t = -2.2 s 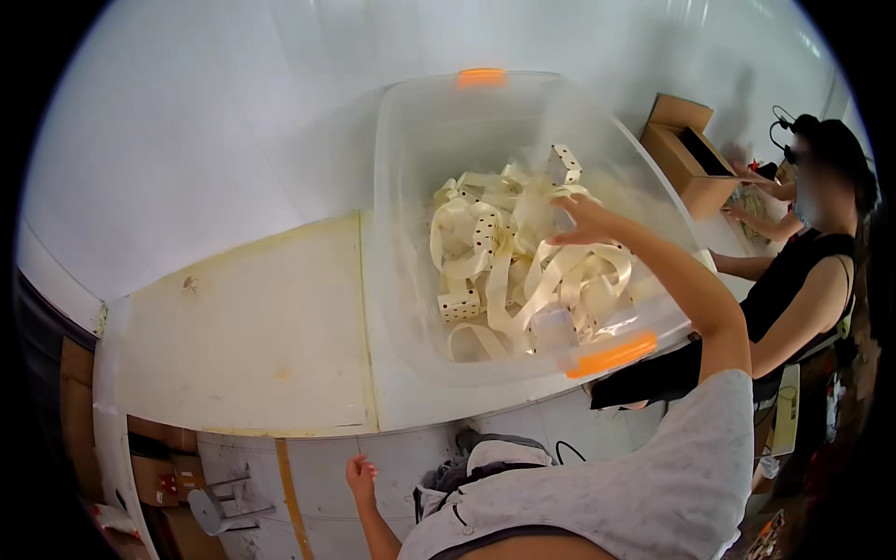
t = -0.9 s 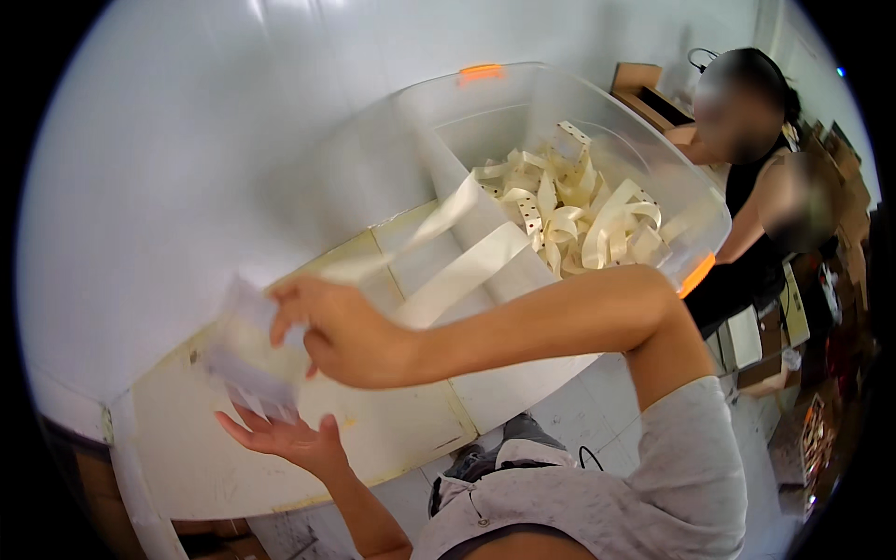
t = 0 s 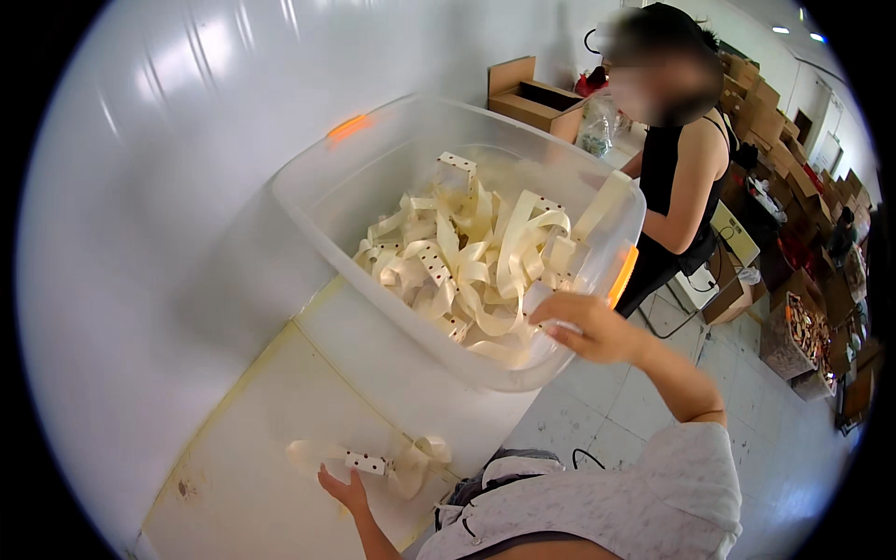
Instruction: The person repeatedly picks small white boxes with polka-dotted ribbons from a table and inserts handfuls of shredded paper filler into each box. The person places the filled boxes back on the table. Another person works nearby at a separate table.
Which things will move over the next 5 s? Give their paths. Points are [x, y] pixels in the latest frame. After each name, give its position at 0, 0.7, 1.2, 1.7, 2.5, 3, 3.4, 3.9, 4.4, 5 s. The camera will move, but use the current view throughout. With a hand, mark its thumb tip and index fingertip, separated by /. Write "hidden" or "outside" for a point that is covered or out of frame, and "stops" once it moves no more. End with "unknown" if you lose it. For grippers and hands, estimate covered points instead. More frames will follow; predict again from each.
small polka-dot box with ribbon: [364, 463] [382, 449] [368, 445] [362, 450] [362, 450] [362, 450] [367, 445] [365, 445] [346, 444] [347, 443]
large clear bin for ribboned boxes: [462, 245] [468, 245] [466, 246] [462, 252] [462, 252] [462, 252] [465, 248] [469, 247] [478, 242] [484, 249]
left hand: [348, 472]/[322, 467] [395, 451]/[359, 445] [376, 445]/[353, 447] [375, 473]/[350, 473] [384, 495]/[361, 498] [368, 496]/[348, 493] [374, 445]/[355, 430] [448, 467]/[437, 447] [370, 482]/[359, 468] [348, 461]/[332, 450]
right hand: [546, 335]/[537, 326] [556, 369]/[556, 349] [542, 361]/[555, 344] [549, 253]/[526, 210] [540, 249]/[520, 215] [573, 321]/[547, 294] [549, 358]/[571, 329] [537, 362]/[567, 335] stops

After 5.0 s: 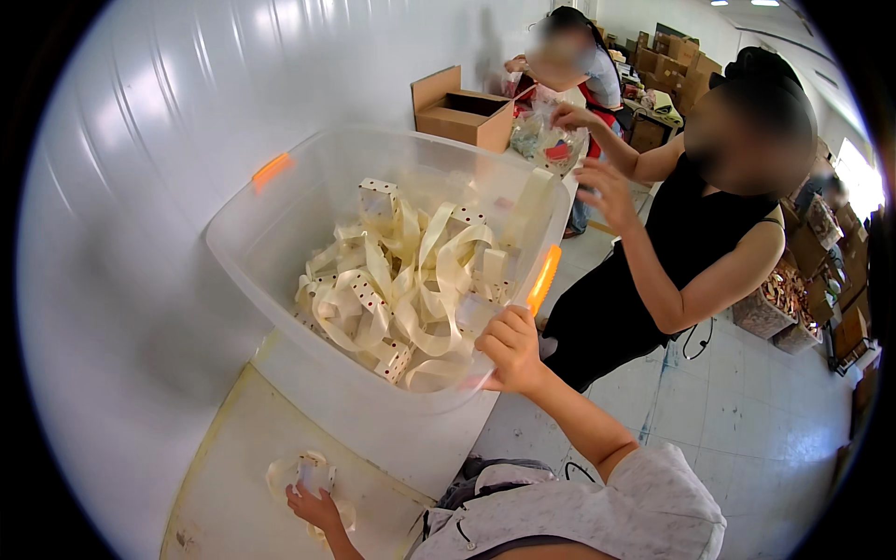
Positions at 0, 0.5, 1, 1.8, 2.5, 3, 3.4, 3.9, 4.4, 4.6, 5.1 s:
small polka-dot box with ribbon: [314, 476] [291, 505] [295, 529] stops
left hand: [320, 494]/[302, 484] [298, 524]/[297, 523] [385, 546]/[364, 544] outside outside outside outside outside outside outside unknown
right hand: [461, 379]/[487, 348] [464, 370]/[491, 340] [395, 446]/[386, 435] outside outside outside outside outside outside outside unknown

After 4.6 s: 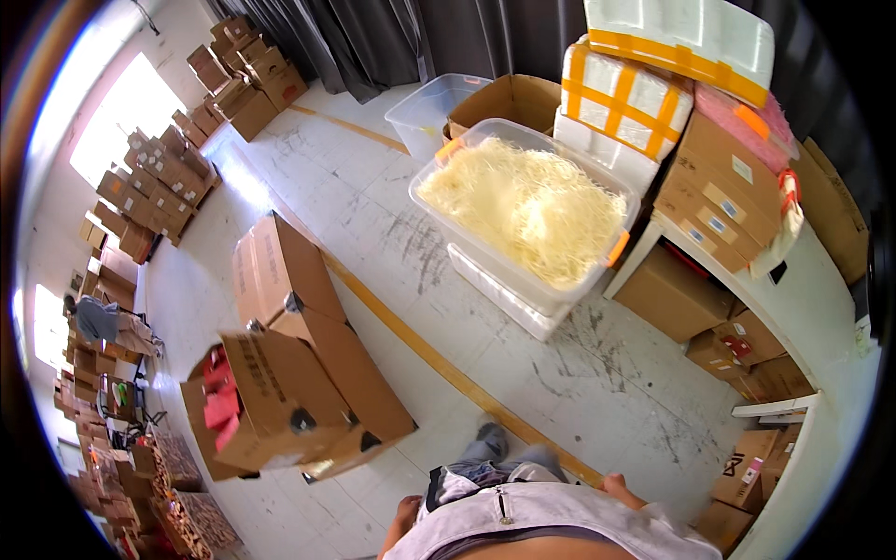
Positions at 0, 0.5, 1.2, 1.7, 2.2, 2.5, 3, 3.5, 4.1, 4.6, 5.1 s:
clear bin of shredded paper: [525, 210] [525, 210] [525, 224] [526, 240] [529, 251] [522, 268] [557, 322] [576, 339] [610, 374] [682, 411] [673, 406]
left hand: [419, 502]/[420, 499] [389, 304]/[392, 304] [455, 148]/[469, 137] [491, 149]/[511, 141] [503, 152]/[520, 151] [509, 163]/[527, 164] [539, 201]/[555, 204] [549, 215]/[568, 217] [590, 246]/[594, 245] [660, 326]/[644, 331] [656, 315]/[653, 317]
right hand: [599, 477]/[599, 478] [544, 301]/[539, 316] [442, 254]/[445, 277] [429, 240]/[426, 254] [419, 235]/[412, 244] [415, 245]/[406, 257] [449, 275]/[439, 282] [487, 273]/[477, 274] [536, 303]/[519, 318] [621, 384]/[610, 408] [618, 396]/[600, 397]

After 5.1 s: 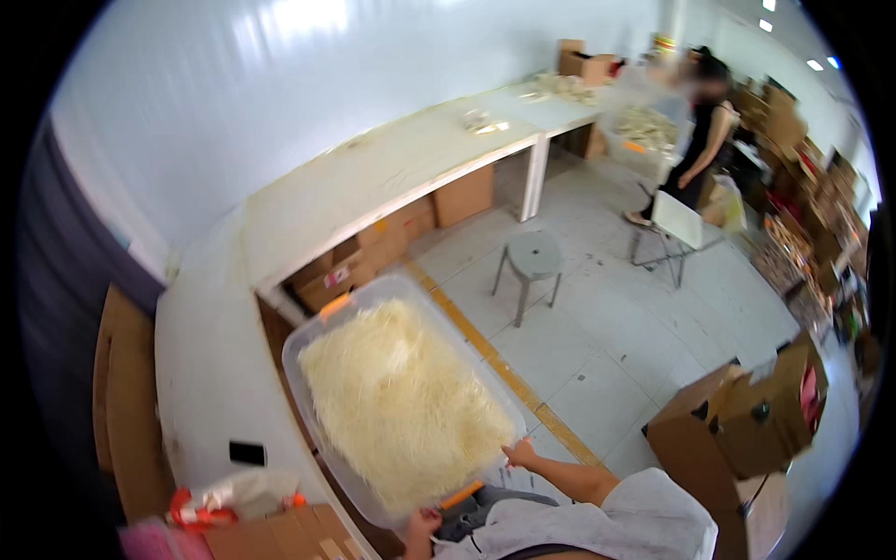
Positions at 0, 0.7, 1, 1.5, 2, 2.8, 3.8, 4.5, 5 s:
clear bin of shredded paper: [402, 403] [348, 359] [354, 351] stops
left hand: [414, 505]/[420, 505] [360, 455]/[365, 456] [385, 430]/[385, 429] [379, 399]/[366, 391] [384, 302]/[374, 291] [369, 243]/[358, 235] [378, 222]/[368, 208] [363, 248]/[349, 233] [362, 246]/[346, 237]
right hand: [498, 450]/[513, 454] [442, 405]/[465, 404] [441, 411]/[452, 414] [598, 366]/[598, 370] [552, 318]/[552, 320] [507, 273]/[507, 277] [512, 290]/[510, 296] [516, 286]/[517, 290] [525, 281]/[525, 286]

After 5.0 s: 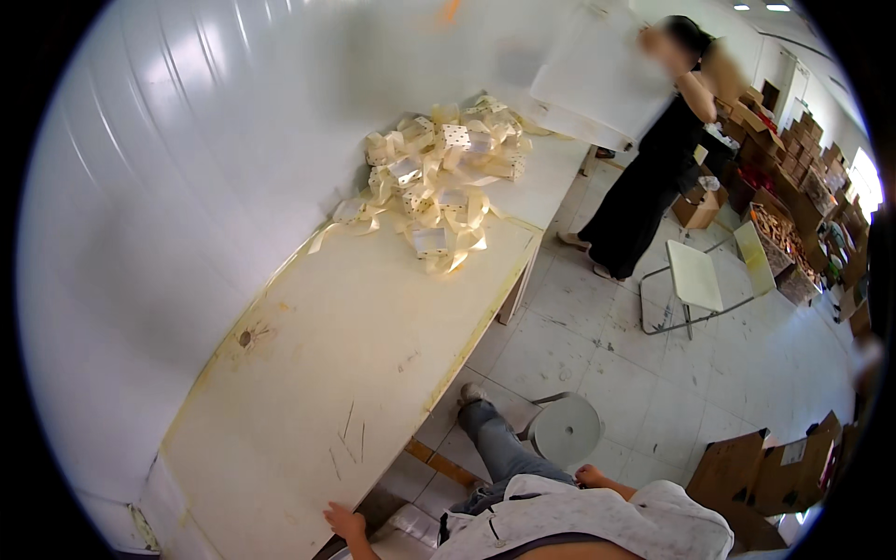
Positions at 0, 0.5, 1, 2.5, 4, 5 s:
pile of polka-dot boxes and ribbons: [441, 165] [441, 165] [441, 165] [450, 156] [453, 182] [447, 148]
left hand: [356, 516]/[327, 505] [386, 447]/[364, 450] [398, 255]/[381, 240] [455, 133]/[449, 128] [441, 162]/[434, 153] [531, 164]/[522, 162]
right hand: [575, 476]/[574, 478] [569, 353]/[572, 350] [574, 207]/[576, 217] [484, 128]/[480, 127] [476, 156]/[471, 161] [568, 163]/[561, 157]

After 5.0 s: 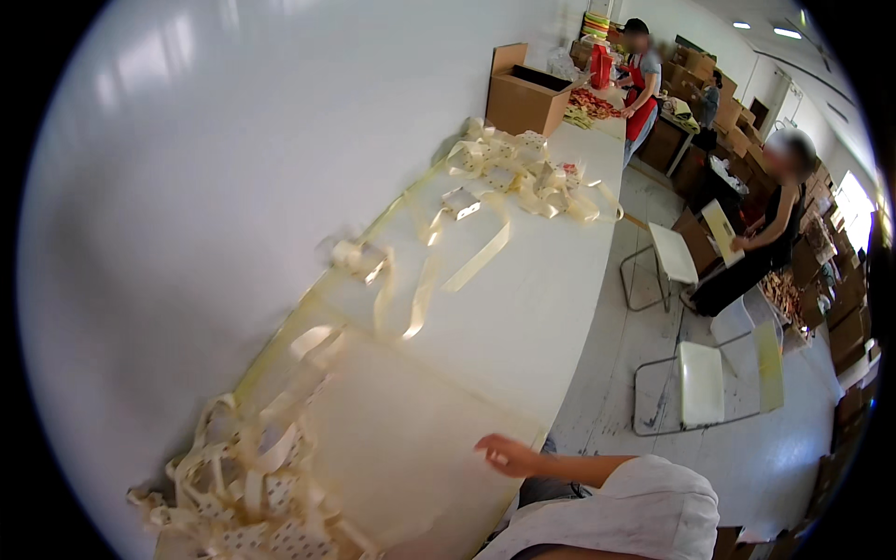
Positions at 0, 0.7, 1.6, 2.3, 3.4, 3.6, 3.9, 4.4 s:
small polka-dot box with ribbon: [461, 203] [461, 203] [446, 210] [424, 237] hidden hidden hidden hidden
small polka-dot box with ribbon: hidden [549, 183] [504, 204] [504, 204] hidden hidden hidden hidden
small polka-dot box with ribbon: [500, 176] [500, 176] [494, 184] [338, 337] hidden hidden hidden hidden
small polka-dot box with ribbon: hidden [481, 152] [481, 152] [481, 152] [351, 297] [352, 311] [368, 345] hidden
small polka-dot box with ribbon: hidden [508, 144] [508, 144] [508, 144] [442, 162] [413, 190] [448, 139] [448, 139]
small polka-dot box with ribbon: hidden hidden hidden hidden [497, 193] [497, 193] [497, 192] [416, 252]
left hand: outside [410, 282]/[399, 260] [432, 231]/[432, 229] [314, 356]/[306, 346] [373, 303]/[351, 300] [364, 316]/[349, 309] [331, 372]/[331, 367] [297, 425]/[285, 411]
right hand: [490, 460]/[476, 449] [541, 190]/[549, 180] [505, 175]/[507, 156] [448, 177]/[450, 160] [438, 207]/[435, 198] [397, 260]/[387, 249] [458, 215]/[456, 195] [413, 287]/[406, 281]

